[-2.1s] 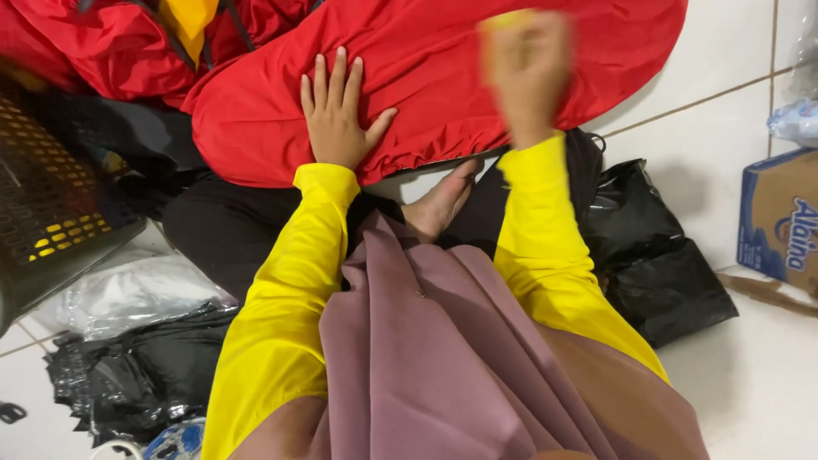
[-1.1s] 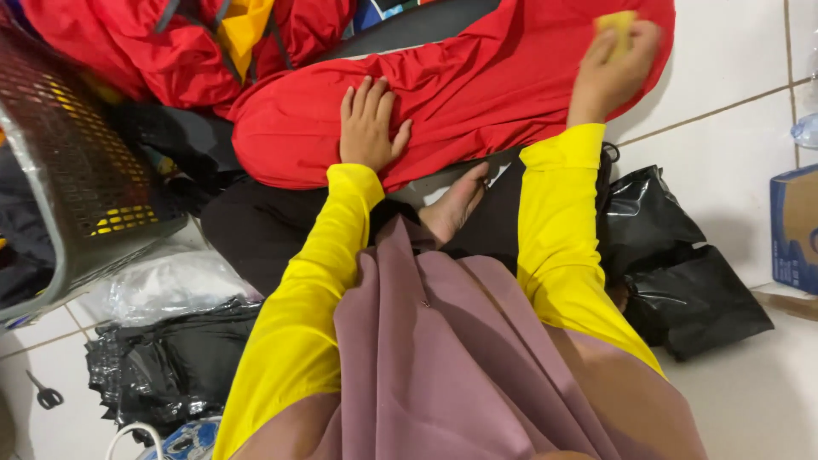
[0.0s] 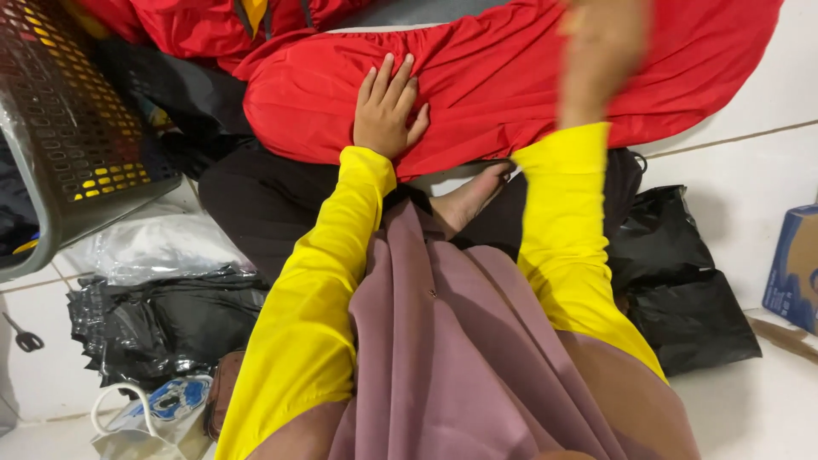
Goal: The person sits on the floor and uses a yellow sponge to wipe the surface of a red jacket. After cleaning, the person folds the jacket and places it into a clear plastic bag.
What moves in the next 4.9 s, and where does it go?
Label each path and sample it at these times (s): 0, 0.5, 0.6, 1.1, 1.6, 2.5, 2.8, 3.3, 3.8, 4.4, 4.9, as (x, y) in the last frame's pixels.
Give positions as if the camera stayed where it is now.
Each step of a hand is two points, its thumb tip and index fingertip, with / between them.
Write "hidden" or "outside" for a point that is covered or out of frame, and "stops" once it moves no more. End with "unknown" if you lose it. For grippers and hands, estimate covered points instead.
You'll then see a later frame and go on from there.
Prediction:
yellow sponge: (571, 20) (486, 37) (481, 46) (459, 90) (519, 69) (507, 61) (581, 58) (653, 50) (508, 48) (418, 117) (495, 56)
red jacket-like fabric cover with grey elastic trim: (505, 83) (520, 92) (510, 83) (510, 58) (484, 83) (476, 98) (466, 100) (471, 89) (478, 85) (490, 81) (471, 83)
left hand: (426, 104)/(416, 84) (425, 104)/(416, 81) (425, 103)/(416, 82) (425, 100)/(405, 49) (428, 97)/(406, 41) (260, 101)/(243, 88) (248, 93)/(217, 73) (397, 112)/(350, 49) (403, 131)/(350, 52) (226, 90)/(259, 100) (203, 69)/(235, 90)
right hand: (602, 10)/(589, 22) (494, 51)/(498, 30) (656, 17)/(651, 26) (468, 103)/(463, 93) (522, 65)/(540, 60) (513, 77)/(519, 76) (607, 49)/(600, 56) (656, 67)/(663, 65) (510, 58)/(492, 55) (418, 122)/(419, 104) (503, 52)/(511, 37)

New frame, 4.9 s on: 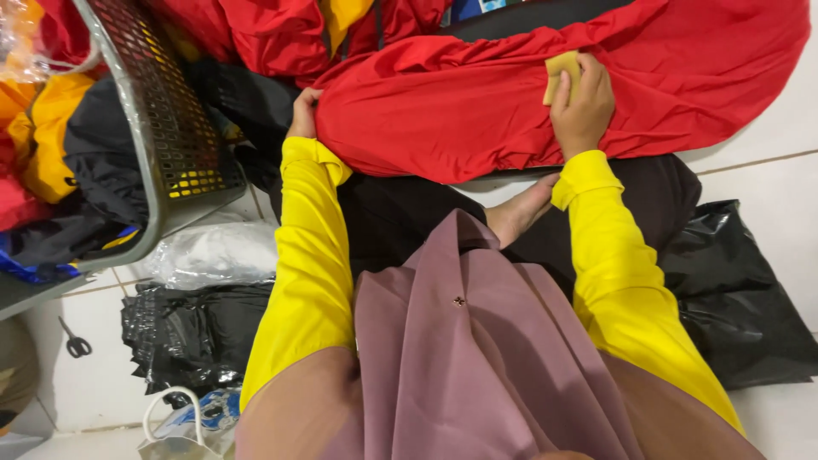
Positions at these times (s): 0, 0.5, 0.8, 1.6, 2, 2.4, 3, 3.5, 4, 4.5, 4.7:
yellow sponge: (561, 75) (567, 76) (564, 78) (552, 97) (618, 117) (702, 109) (729, 100) (759, 90) (716, 118) (749, 163) (761, 159)
red jacket-like fabric cover with grey elastic trim: (537, 100) (542, 100) (540, 109) (525, 120) (573, 124) (576, 117) (704, 157) (589, 66) (564, 67) (565, 51) (588, 36)
left hand: (289, 87)/(308, 108) (326, 62)/(334, 90) (309, 89)/(310, 127) (372, 88)/(366, 91) (534, 173)/(551, 165) (518, 166)/(520, 111) (529, 174)/(556, 153) (477, 130)/(464, 89) (383, 145)/(395, 115) (441, 181)/(443, 178) (429, 95)/(418, 59)
right hand: (569, 72)/(578, 58) (576, 73)/(585, 60) (575, 74)/(581, 61) (548, 84)/(556, 85) (621, 99)/(623, 90) (695, 98)/(694, 83) outside (763, 69)/(802, 47) (746, 98)/(760, 85) (786, 120)/(789, 102) (789, 121)/outside

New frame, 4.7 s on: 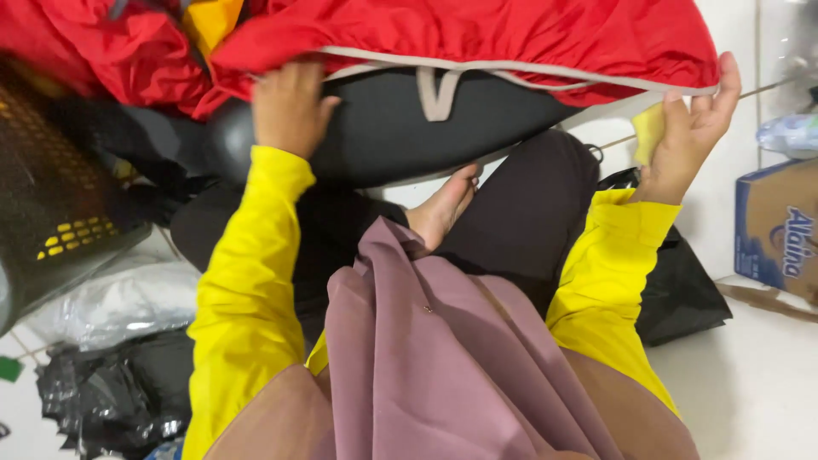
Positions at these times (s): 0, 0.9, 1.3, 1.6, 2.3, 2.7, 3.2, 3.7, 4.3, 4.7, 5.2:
yellow sponge: (649, 130) (640, 151) (533, 65) (466, 66) (467, 89) (492, 48) (524, 29) (575, 16) (506, 47) (589, 10) (637, 2)
red jacket-like fabric cover with grey elastic trim: (473, 28) (433, 57) (434, 37) (439, 17) (431, 40) (432, 47) (430, 41) (428, 40) (415, 41) (418, 43) (427, 46)
left hand: (335, 103)/(313, 68) (277, 204)/(265, 209) (453, 118)/(467, 97) (462, 100)/(462, 91) (444, 134)/(454, 121) (449, 146)/(465, 108) (449, 138)/(466, 102) (445, 136)/(464, 99) (451, 132)/(466, 100) (449, 134)/(465, 101) (448, 140)/(470, 96)
right hand: (667, 92)/(728, 58) (659, 123)/(663, 110) (551, 65)/(565, 35) (473, 72)/(458, 42) (470, 101)/(464, 87) (483, 56)/(494, 44) (528, 35)/(535, 19) (571, 20)/outside (496, 64)/(520, 26) (581, 8)/outside outside

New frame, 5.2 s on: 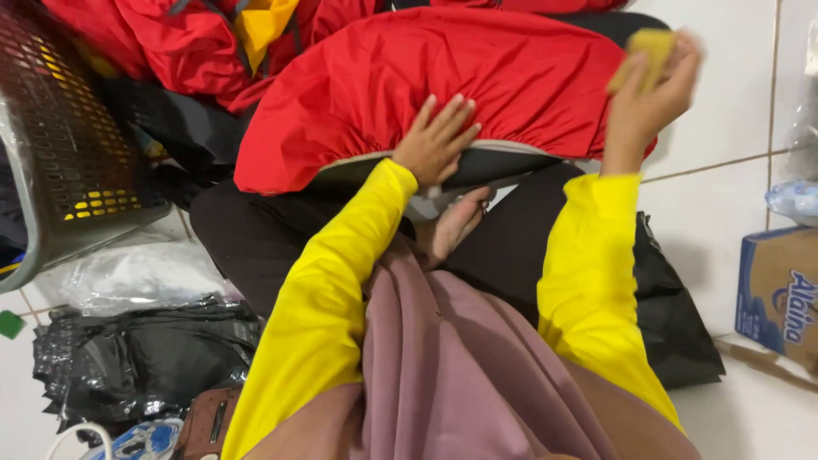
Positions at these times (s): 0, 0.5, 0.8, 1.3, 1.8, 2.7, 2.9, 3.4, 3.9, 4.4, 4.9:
yellow sponge: (644, 59) (634, 81) (465, 57) (483, 12) (408, 14) (439, 50) (481, 127) (564, 105) (662, 131) (672, 125) (638, 114)
red jacket-like fabric cover with grey elastic trim: (447, 74) (420, 83) (424, 75) (423, 84) (398, 80) (502, 96) (475, 86) (476, 84) (488, 95) (471, 98) (465, 88)
left hand: (458, 163)/(482, 125) (460, 168)/(482, 137) (434, 170)/(424, 125) (433, 167)/(420, 134) (385, 142)/(331, 127) (387, 142)/(327, 121) (445, 156)/(438, 132) (473, 171)/(483, 134) (451, 155)/(460, 132) (440, 141)/(445, 134) (439, 117)/(438, 118)
right hand: (650, 54)/(678, 34) (645, 75)/(662, 62) (470, 60)/(453, 69) outside/(481, 9) outside (438, 49)/(452, 36) (478, 131)/(487, 112) (562, 105)/(574, 103) (677, 117)/(710, 114) (688, 116)/(710, 113) (647, 100)/(673, 87)

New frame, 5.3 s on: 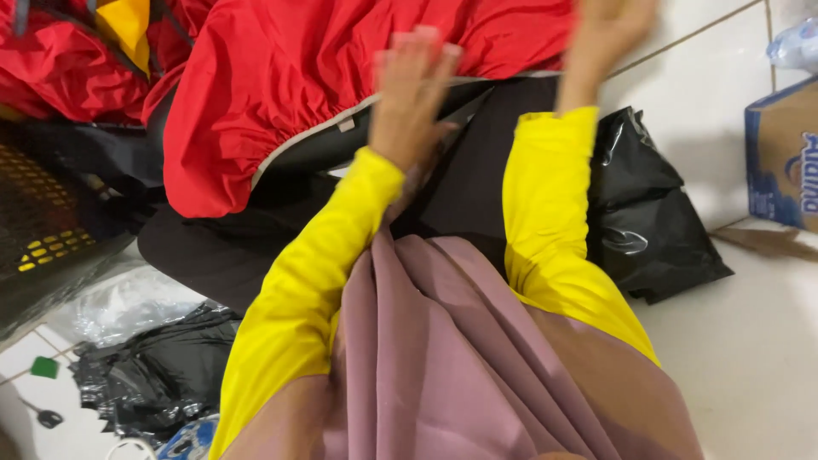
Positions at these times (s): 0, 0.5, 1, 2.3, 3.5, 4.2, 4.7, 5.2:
yellow sponge: (607, 6) (582, 86) (415, 90) outside (412, 15) (389, 45) (378, 110) (393, 88)
red jacket-like fabric cover with grey elastic trim: (358, 45) (356, 59) (328, 63) (327, 59) (316, 81) (298, 86) (279, 114) (335, 72)
left hand: (459, 126)/(455, 48) (466, 96)/(494, 69) (461, 135)/(476, 120) (479, 96)/(496, 69) (471, 89)/(478, 67) (249, 192)/(151, 207) (157, 226)/(115, 214) (375, 107)/(355, 74)
right hand: outside (583, 37)/(584, 55) (391, 81)/(414, 54) outside (420, 9)/outside (398, 35)/(396, 17) (386, 96)/(379, 87) (399, 70)/(393, 63)

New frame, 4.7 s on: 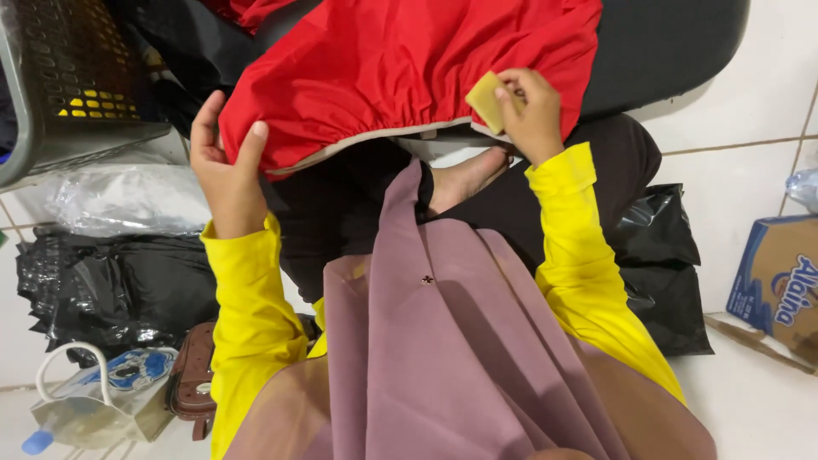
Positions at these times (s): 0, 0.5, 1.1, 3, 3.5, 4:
yellow sponge: (488, 101) (508, 87) (523, 79) hidden (563, 42) (630, 25)
red jacket-like fabric cover with grey elastic trim: (415, 66) (466, 50) (459, 54) (468, 59) stops
left hand: (259, 125)/(217, 97) (486, 97)/(490, 59) (496, 167)/(509, 109) (477, 141)/(482, 101) (482, 141)/(489, 101) (480, 134)/(480, 97)
right hand: (503, 91)/(500, 80) (521, 73)/(519, 64) (533, 59)/(531, 54) unknown

